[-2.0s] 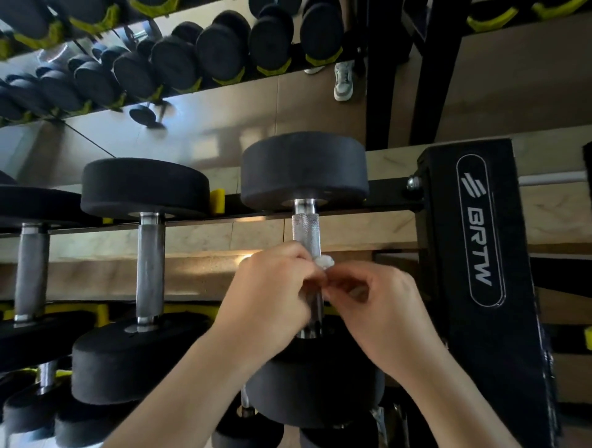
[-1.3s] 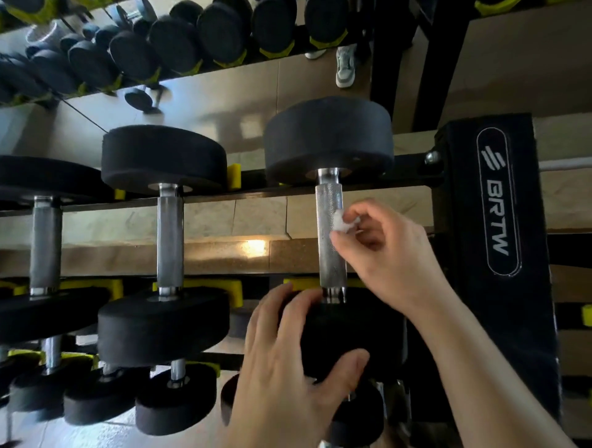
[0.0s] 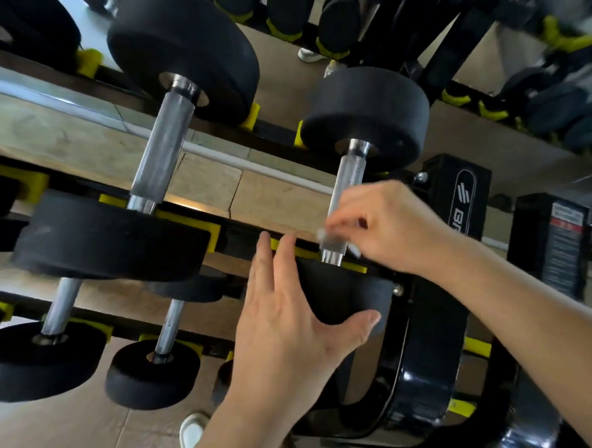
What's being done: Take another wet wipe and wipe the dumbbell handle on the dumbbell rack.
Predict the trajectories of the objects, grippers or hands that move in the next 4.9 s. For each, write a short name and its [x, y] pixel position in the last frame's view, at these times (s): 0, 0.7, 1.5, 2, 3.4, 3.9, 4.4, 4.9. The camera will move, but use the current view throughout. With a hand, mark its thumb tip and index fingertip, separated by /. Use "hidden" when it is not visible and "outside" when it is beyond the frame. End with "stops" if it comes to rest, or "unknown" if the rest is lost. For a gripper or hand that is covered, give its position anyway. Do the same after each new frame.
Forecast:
white wet wipe: [333, 238] [338, 184] [344, 175] [348, 170] hidden hidden hidden [345, 207]
left hand: [385, 323]/[290, 218] [382, 317]/[290, 216] [363, 184]/[360, 170] [348, 141]/[351, 144] [375, 211]/[362, 214] [359, 260]/[359, 264] [363, 262]/[360, 258] [344, 194]/[353, 190]
right hand: [328, 223]/[323, 221] [332, 177]/[327, 176] [346, 176]/[334, 166] [359, 169]/[359, 162] [389, 219]/[388, 204] [362, 246]/[354, 235] [357, 242]/[345, 237] [343, 212]/[358, 198]

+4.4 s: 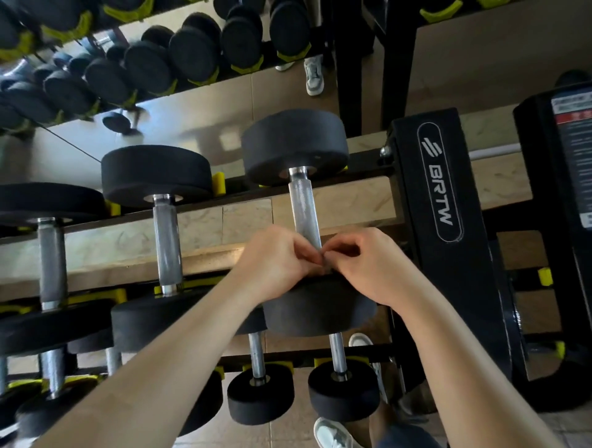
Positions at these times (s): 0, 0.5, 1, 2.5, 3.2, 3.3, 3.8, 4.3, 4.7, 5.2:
white wet wipe: hidden [299, 228] [285, 204] [306, 195] [325, 251] [290, 244] hidden outside outside [306, 442]
left hand: [332, 267]/[329, 264] [298, 216]/[298, 212] [289, 259]/[280, 238] [323, 267]/[268, 232] [282, 319]/[254, 276] [252, 341]/[230, 293] unknown
right hand: [322, 251]/[311, 251] [297, 234]/[306, 217] [293, 196]/[290, 197] [315, 192]/[313, 197] [331, 248]/[333, 250] [297, 249]/[293, 246] unknown

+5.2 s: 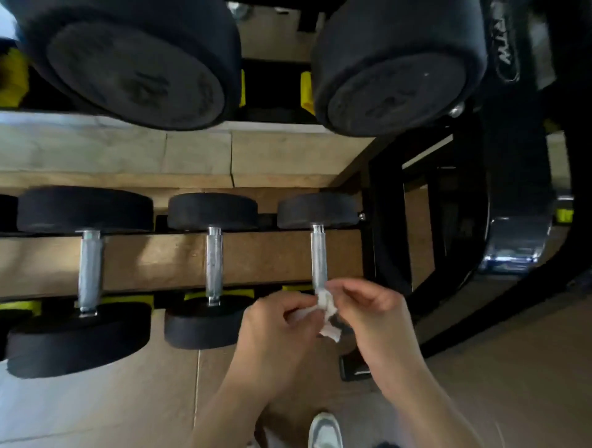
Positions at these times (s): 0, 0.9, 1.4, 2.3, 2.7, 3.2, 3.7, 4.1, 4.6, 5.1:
white wet wipe: [324, 312] [331, 272] [323, 248] [324, 272] [323, 248] [323, 275] [317, 245] [312, 268] [315, 248] [321, 254]
left hand: [320, 308]/[327, 323] [326, 294]/[332, 274] [330, 324]/[319, 306] [332, 270]/[323, 263] [324, 243]/[321, 245] [336, 313]/[332, 298] [350, 350]/[347, 299] [344, 339]/[342, 299] [352, 344]/[354, 305] [333, 258]/[328, 250]
right hand: [331, 291]/[320, 291] [333, 261]/[332, 263] [318, 249]/[313, 248] [321, 273]/[315, 267] [319, 246]/[321, 242] [315, 277]/[315, 278] [320, 242]/[317, 244] [311, 266]/[312, 265] [318, 248]/[317, 250] [336, 262]/[329, 246]

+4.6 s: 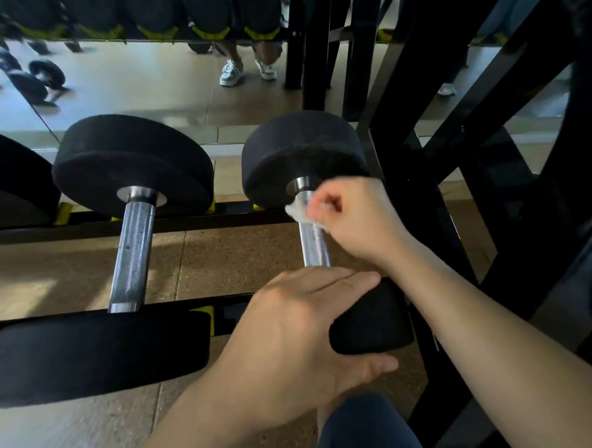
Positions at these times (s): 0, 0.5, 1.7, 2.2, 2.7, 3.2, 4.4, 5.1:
white wet wipe: [303, 209] [314, 217] [337, 253] [329, 235] [310, 214] [298, 212] [288, 210] [299, 187]
left hand: [401, 365]/[387, 276] [335, 221]/[325, 211] [339, 243]/[343, 247] [323, 227]/[326, 226] [305, 210]/[306, 206] [276, 220]/[288, 194] [304, 310]/[266, 311] [306, 288]/[274, 305]
right hand: [308, 210]/[306, 212] [340, 222]/[323, 188] [361, 287]/[357, 240] [369, 302]/[389, 244] [305, 212]/[302, 203] [279, 221]/[285, 198] [299, 212]/[289, 217] [321, 202]/[307, 193]

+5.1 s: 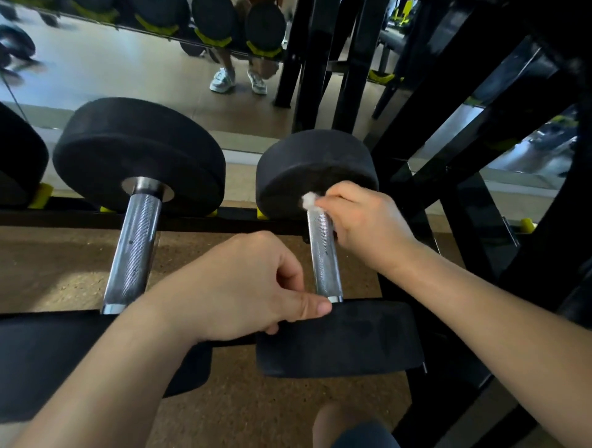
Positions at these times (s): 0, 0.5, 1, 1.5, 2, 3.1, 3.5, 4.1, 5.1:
white wet wipe: [312, 200] [322, 200] [314, 206] [332, 213] [327, 288] [337, 285] [331, 243] [330, 256] hidden
left hand: [338, 300]/[300, 316] [321, 201]/[330, 200] [306, 199]/[297, 212] [334, 207]/[332, 211] [340, 279]/[349, 276] [340, 282]/[332, 269] [326, 231]/[331, 231] [430, 356]/[378, 296] [383, 406]/[360, 332]
right hand: [331, 218]/[319, 208] [331, 207]/[320, 202] [333, 213]/[319, 205] [329, 221]/[333, 213] [338, 248]/[330, 232] [335, 275]/[332, 269] [327, 230]/[325, 225] [328, 251]/[320, 251] [304, 254]/[304, 262]

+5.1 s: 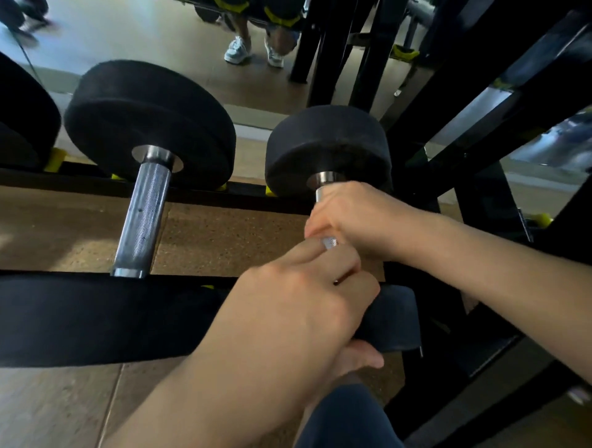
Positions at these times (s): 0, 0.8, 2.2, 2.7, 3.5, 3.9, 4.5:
white wet wipe: hidden [299, 203] [89, 142] [102, 145] [127, 190] [145, 204] [155, 191]
left hand: [377, 382]/[360, 312] [310, 209]/[285, 185] [71, 169]/[73, 149] [113, 135]/[125, 145] [111, 193]/[103, 187] [115, 220]/[114, 219] [91, 209]/[120, 209]
right hand: [310, 233]/[310, 241] [283, 177]/[275, 197] [116, 133]/[83, 129] [81, 128]/[57, 122] [131, 178]/[114, 171] [136, 197]/[127, 195] [149, 186]/[143, 181]

